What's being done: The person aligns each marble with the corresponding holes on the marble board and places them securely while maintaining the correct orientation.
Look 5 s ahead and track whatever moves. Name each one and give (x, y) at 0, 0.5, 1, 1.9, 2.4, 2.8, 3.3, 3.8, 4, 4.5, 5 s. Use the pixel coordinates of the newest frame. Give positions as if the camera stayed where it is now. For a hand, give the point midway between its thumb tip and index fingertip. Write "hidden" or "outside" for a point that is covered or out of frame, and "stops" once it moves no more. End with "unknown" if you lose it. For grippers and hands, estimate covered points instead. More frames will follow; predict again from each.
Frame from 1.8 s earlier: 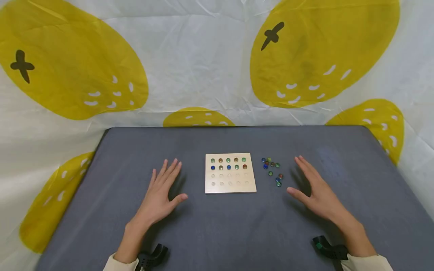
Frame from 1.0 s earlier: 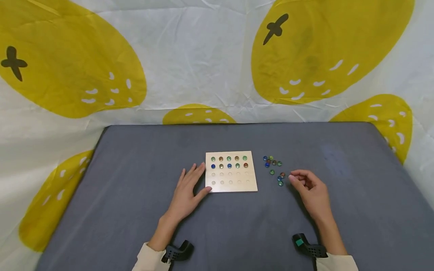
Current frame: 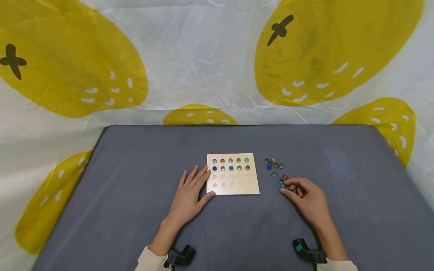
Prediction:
green glass marble: (282, 186) (282, 188) (282, 190) (282, 188) (272, 185) (262, 181) (244, 181) (229, 180) (224, 180) (217, 178) (216, 179)
right hand: (288, 189) (288, 191) (287, 193) (287, 190) (277, 186) (265, 183) (248, 183) (232, 182) (227, 182) (219, 179) (219, 181)

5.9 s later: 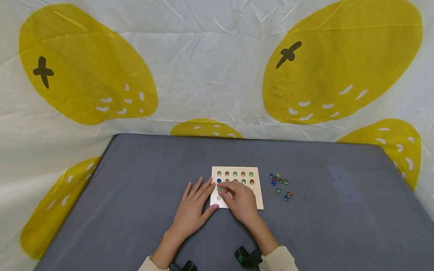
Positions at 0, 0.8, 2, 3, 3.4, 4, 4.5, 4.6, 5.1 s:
right hand: (222, 190) (223, 189) (282, 194) (294, 204) (293, 204) (292, 204) (291, 203) (291, 203) (291, 208)

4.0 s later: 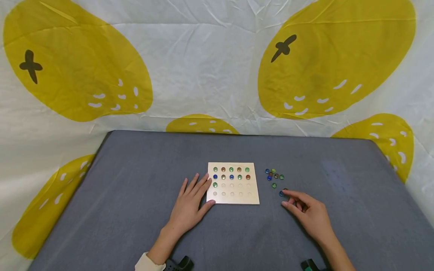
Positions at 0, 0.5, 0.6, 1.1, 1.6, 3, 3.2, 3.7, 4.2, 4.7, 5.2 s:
blue glass marble: (281, 193) (281, 193) (281, 193) (281, 200) (284, 200) (257, 188) (251, 186) (236, 185) (226, 184) stops
right hand: (288, 199) (287, 198) (286, 199) (286, 203) (288, 203) (262, 189) (255, 188) (239, 187) (229, 186) stops

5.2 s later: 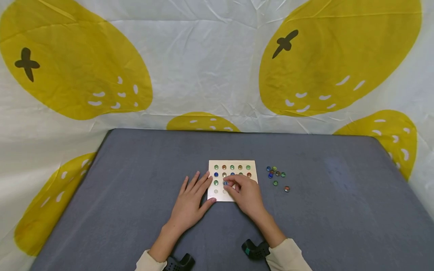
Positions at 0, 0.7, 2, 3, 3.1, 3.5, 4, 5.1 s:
right hand: (228, 185) (228, 184) (228, 184) (262, 177) (268, 177) (289, 177) (295, 183) (291, 190)

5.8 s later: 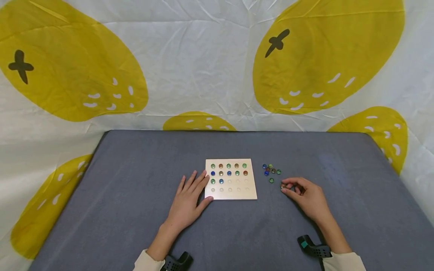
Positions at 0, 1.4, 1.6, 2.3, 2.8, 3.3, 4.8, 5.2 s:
amber glass marble: (283, 185) (284, 184) (285, 184) (278, 180) (267, 179) (259, 178) (231, 180) (231, 181)
right hand: (287, 187) (288, 186) (289, 185) (282, 181) (271, 181) (263, 180) (235, 182) (235, 183)

